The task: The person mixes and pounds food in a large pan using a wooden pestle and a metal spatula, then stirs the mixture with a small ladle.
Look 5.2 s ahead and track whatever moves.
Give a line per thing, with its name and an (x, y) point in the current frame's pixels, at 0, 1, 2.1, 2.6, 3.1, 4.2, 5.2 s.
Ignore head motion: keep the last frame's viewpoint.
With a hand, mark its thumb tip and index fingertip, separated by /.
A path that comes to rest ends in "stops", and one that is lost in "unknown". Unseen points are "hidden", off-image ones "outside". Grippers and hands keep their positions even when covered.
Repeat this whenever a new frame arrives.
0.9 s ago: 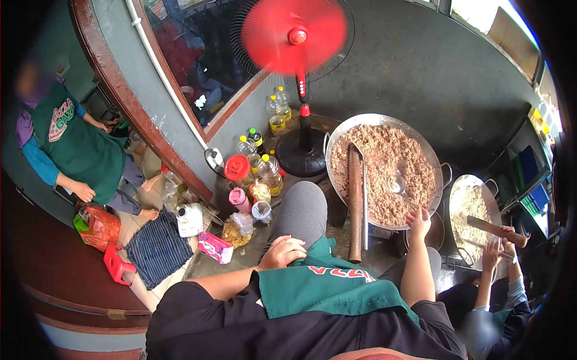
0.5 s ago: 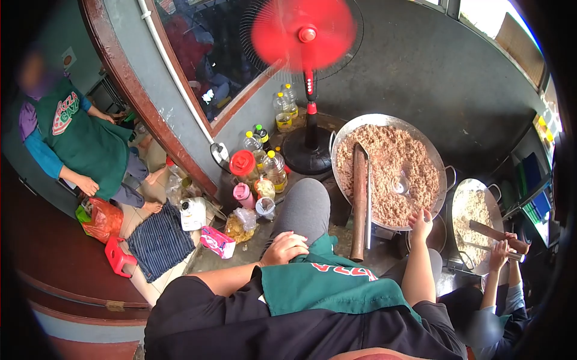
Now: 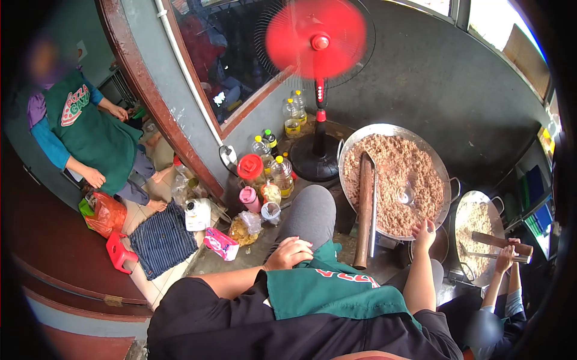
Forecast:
left hand: (308, 269)/(310, 258) (249, 93)/(233, 84) (321, 257)/(332, 239) (325, 233)/(347, 230) (312, 226)/(341, 225) (313, 229)/(341, 227) unknown

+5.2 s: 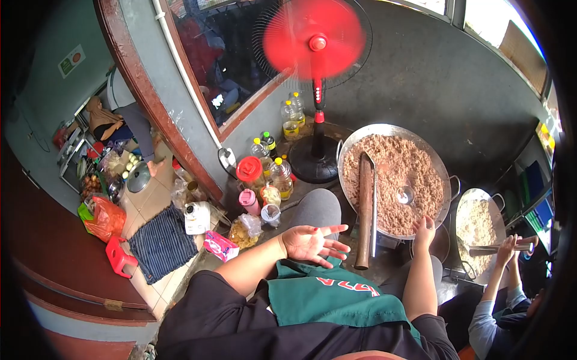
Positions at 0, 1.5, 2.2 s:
small metal ladle: (408, 198) (411, 185) (410, 189)
right hand: (424, 217)/(424, 216) (433, 197)/(432, 195) (433, 198)/(432, 198)

